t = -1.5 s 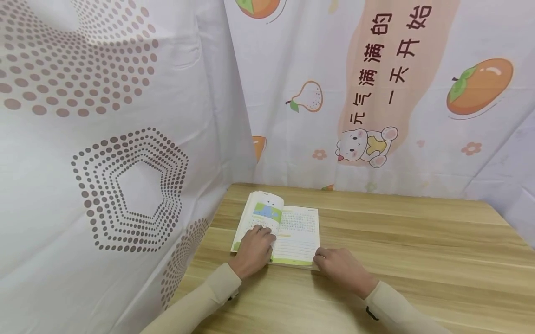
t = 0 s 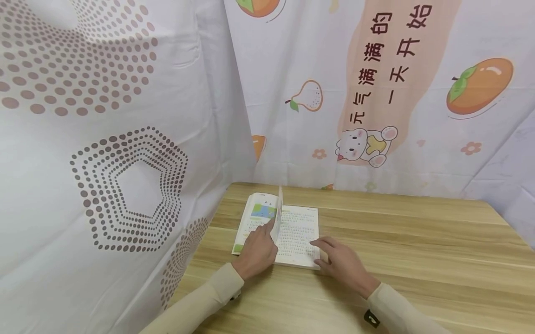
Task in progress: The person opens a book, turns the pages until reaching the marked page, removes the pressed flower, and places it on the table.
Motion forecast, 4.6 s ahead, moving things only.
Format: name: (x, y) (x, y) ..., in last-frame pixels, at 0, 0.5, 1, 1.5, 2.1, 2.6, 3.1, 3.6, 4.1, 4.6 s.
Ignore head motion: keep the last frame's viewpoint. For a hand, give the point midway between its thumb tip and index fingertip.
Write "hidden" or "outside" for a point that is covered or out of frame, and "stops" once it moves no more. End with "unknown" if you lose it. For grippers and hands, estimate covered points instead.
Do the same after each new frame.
left hand: (268, 234) (268, 224) (269, 241) (275, 250) (283, 259) (274, 236) (269, 229) (269, 238) (272, 246) (282, 261)
right hand: (312, 255) (315, 266) (315, 266) (316, 263) (314, 261) (313, 250) (313, 265) (315, 267) (315, 264) (314, 262)

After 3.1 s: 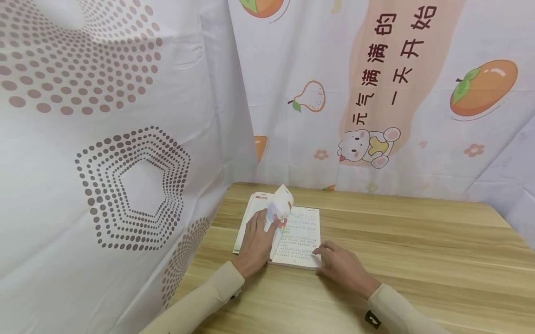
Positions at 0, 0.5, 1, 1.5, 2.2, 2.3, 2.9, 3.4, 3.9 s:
left hand: (271, 230) (271, 238) (273, 247) (283, 261) (275, 240) (273, 233) (271, 234) (271, 245) (275, 250)
right hand: (314, 265) (317, 268) (316, 265) (316, 263) (313, 253) (313, 255) (314, 266) stops

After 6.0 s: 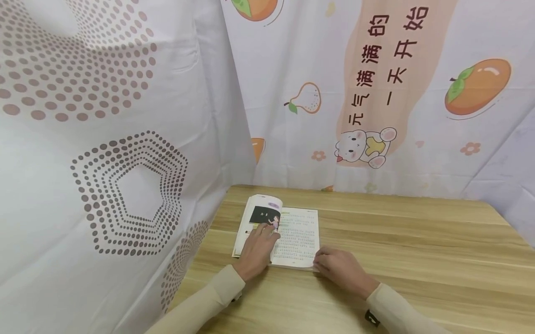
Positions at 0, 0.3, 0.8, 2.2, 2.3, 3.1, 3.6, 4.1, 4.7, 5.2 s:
left hand: (271, 241) (272, 245) (282, 254) (274, 231) (274, 235) (270, 242) (278, 248) (283, 260) (272, 229) (271, 245)
right hand: (314, 268) (312, 264) (313, 263) (310, 261) (311, 265) (316, 267) (314, 264) (312, 261) (312, 251) (311, 265)

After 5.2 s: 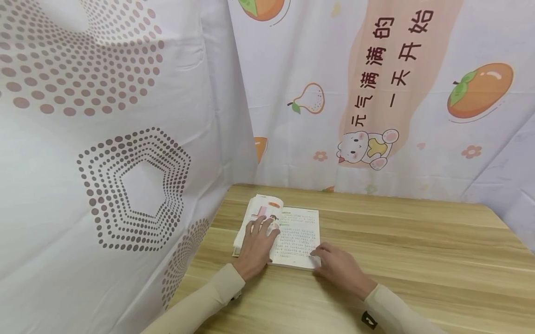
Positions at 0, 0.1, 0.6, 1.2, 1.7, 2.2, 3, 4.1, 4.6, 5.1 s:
left hand: (272, 244) (271, 242) (270, 245) (281, 254) (282, 258) (273, 229) (273, 243) (282, 262) (280, 256) (270, 228)
right hand: (312, 265) (313, 266) (312, 264) (312, 263) (311, 257) (312, 254) (313, 269) (313, 265) (313, 249) (312, 261)

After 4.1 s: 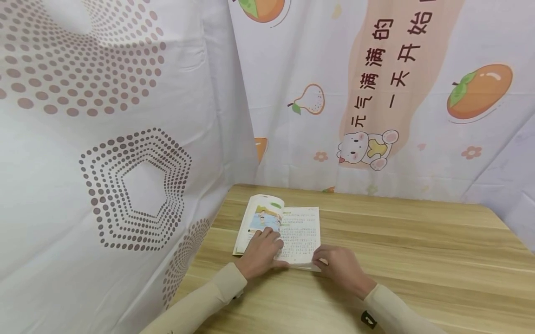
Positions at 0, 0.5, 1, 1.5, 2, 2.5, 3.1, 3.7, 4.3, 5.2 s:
left hand: (282, 262) (280, 256) (270, 228) (266, 225) (270, 238) (276, 249) (283, 259) (274, 230) (273, 242) (275, 246)
right hand: (313, 265) (313, 249) (312, 261) (314, 269) (315, 264) (315, 264) (314, 260) (316, 257) (314, 268) (315, 265)

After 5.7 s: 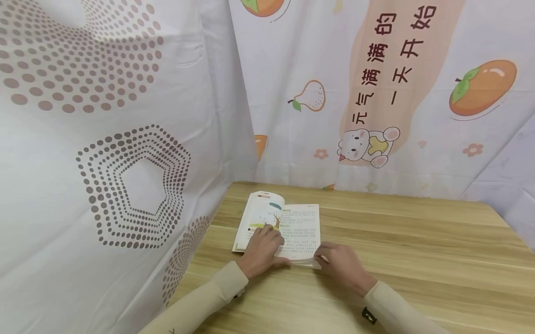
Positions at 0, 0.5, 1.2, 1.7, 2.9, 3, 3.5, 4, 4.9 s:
left hand: (285, 258) (280, 245) (275, 227) (275, 242) (283, 260) (282, 261) (281, 248) (273, 227) (277, 247)
right hand: (315, 261) (312, 247) (312, 261) (315, 266) (314, 261) (313, 259) (314, 249) (312, 259) (314, 262)

